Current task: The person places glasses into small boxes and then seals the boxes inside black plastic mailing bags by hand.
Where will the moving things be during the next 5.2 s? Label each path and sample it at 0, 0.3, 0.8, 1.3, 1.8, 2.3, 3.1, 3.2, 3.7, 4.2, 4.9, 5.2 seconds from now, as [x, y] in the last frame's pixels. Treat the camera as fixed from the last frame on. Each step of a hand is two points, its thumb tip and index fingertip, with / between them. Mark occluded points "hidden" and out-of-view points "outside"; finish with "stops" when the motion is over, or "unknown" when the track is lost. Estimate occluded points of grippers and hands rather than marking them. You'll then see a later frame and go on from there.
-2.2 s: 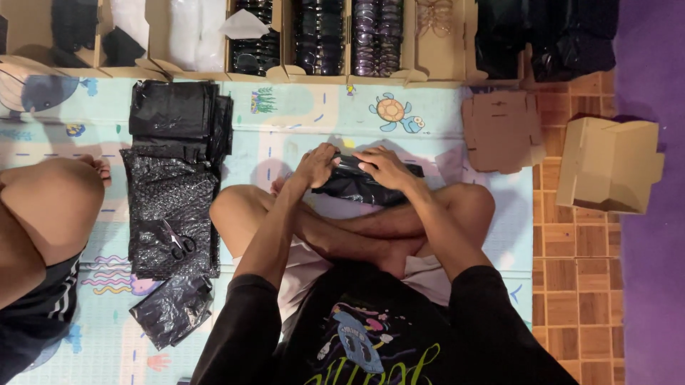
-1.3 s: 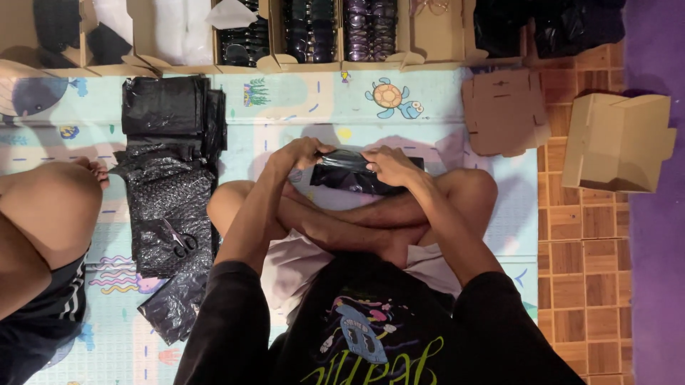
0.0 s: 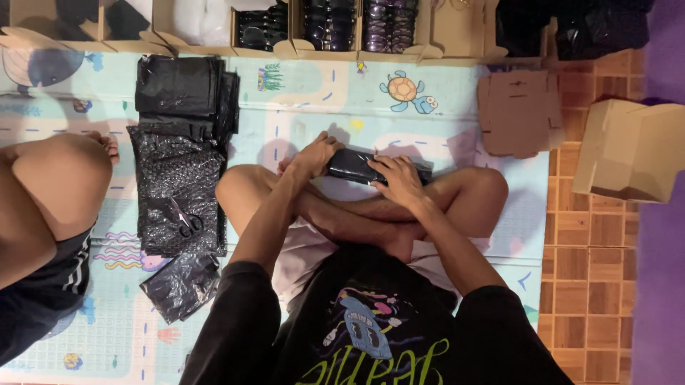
box wrapped in black plastic mailing bag: [369, 169] [370, 168] [368, 169] [368, 171] [384, 173] [392, 191] [377, 213] [376, 218] [379, 216] [407, 197] [397, 207] [411, 224]
left hand: [326, 170]/[341, 150] [327, 165]/[341, 149] [324, 164]/[342, 146] [330, 172]/[346, 151] [351, 192]/[350, 173] [379, 179]/[372, 187] [362, 198]/[350, 219] [362, 200]/[349, 224] [366, 197]/[366, 222] [374, 214]/[375, 231] [362, 216]/[359, 238] [397, 226]/[399, 242]
right hand: [373, 184]/[368, 165] [375, 179]/[371, 158] [371, 184]/[378, 154] [371, 192]/[377, 161] [393, 184]/[389, 160] [427, 173]/[402, 169] [427, 190]/[414, 181] [426, 198]/[418, 190] [436, 197]/[429, 147] [430, 189]/[418, 198] [436, 189]/[433, 221] [439, 209]/[419, 167]

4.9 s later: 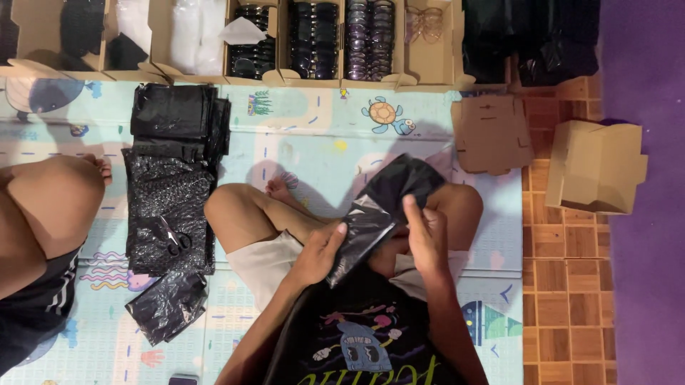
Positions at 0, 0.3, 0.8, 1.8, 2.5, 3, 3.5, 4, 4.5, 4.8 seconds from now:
box wrapped in black plastic mailing bag: [375, 217] [386, 231] [386, 249] [360, 239] [354, 252] [352, 251] [352, 238] [358, 220] [348, 203] [343, 197]
left hand: [343, 226]/[340, 247] [372, 232]/[377, 250] [366, 241]/[373, 266] [341, 232]/[340, 239] [334, 236]/[339, 251] [342, 236]/[352, 250] [326, 228]/[340, 235] [333, 224]/[348, 236] [325, 211]/[335, 223] [322, 202]/[336, 213]
right hand: [410, 200]/[409, 230] [410, 216]/[394, 180] [442, 203]/[445, 204] [456, 206]/[472, 178] [401, 223]/[379, 204] [415, 194]/[402, 193] [371, 222]/[369, 190] [338, 215]/[346, 200] [340, 220]/[348, 204] [345, 222]/[357, 194]

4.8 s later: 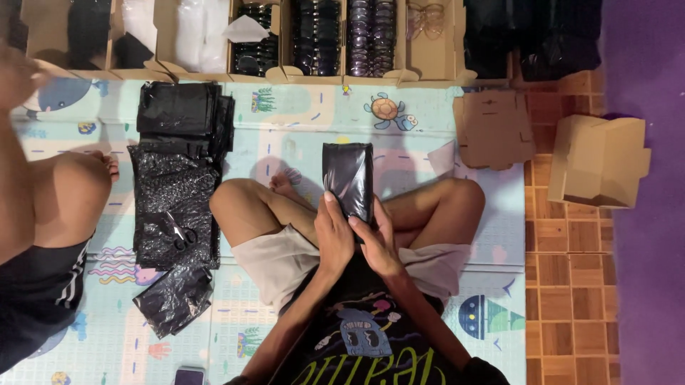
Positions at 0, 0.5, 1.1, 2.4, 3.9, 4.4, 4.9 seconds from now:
box wrapped in black plastic mailing bag: [348, 189] [348, 186] [358, 187] [359, 209] [391, 195] [374, 212] [396, 195]
left hand: [327, 195]/[341, 206] [327, 192]/[339, 199] [340, 194]/[343, 200] [337, 167]/[349, 154] [361, 193]/[359, 169] [377, 171]/[381, 147] [356, 185]/[371, 183]
right hand: [350, 214]/[361, 187] [369, 216]/[374, 193] [386, 206]/[382, 188] [369, 242]/[372, 214] [395, 202]/[398, 217] [382, 219]/[385, 235] [407, 201]/[409, 215]

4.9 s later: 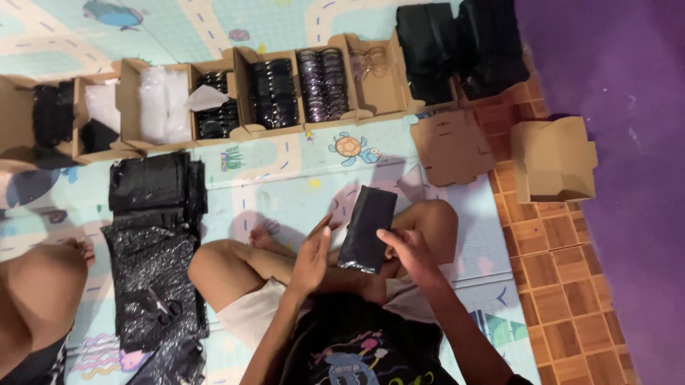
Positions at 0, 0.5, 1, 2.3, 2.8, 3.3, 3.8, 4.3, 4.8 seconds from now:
box wrapped in black plastic mailing bag: [368, 229] [435, 145] [430, 98] [427, 91] [430, 88] [432, 82] [431, 76] stops
left hand: [325, 228]/[341, 222] [353, 264]/[348, 250] [354, 263]/[349, 244] unknown
right hand: [379, 233]/[384, 246] [440, 136]/[441, 144] [444, 78]/[450, 88] [441, 83]/[434, 103] [443, 79]/[448, 68] [434, 59]/[460, 63] [440, 85]/[447, 97] [403, 212]/[407, 211] [393, 198]/[397, 195]

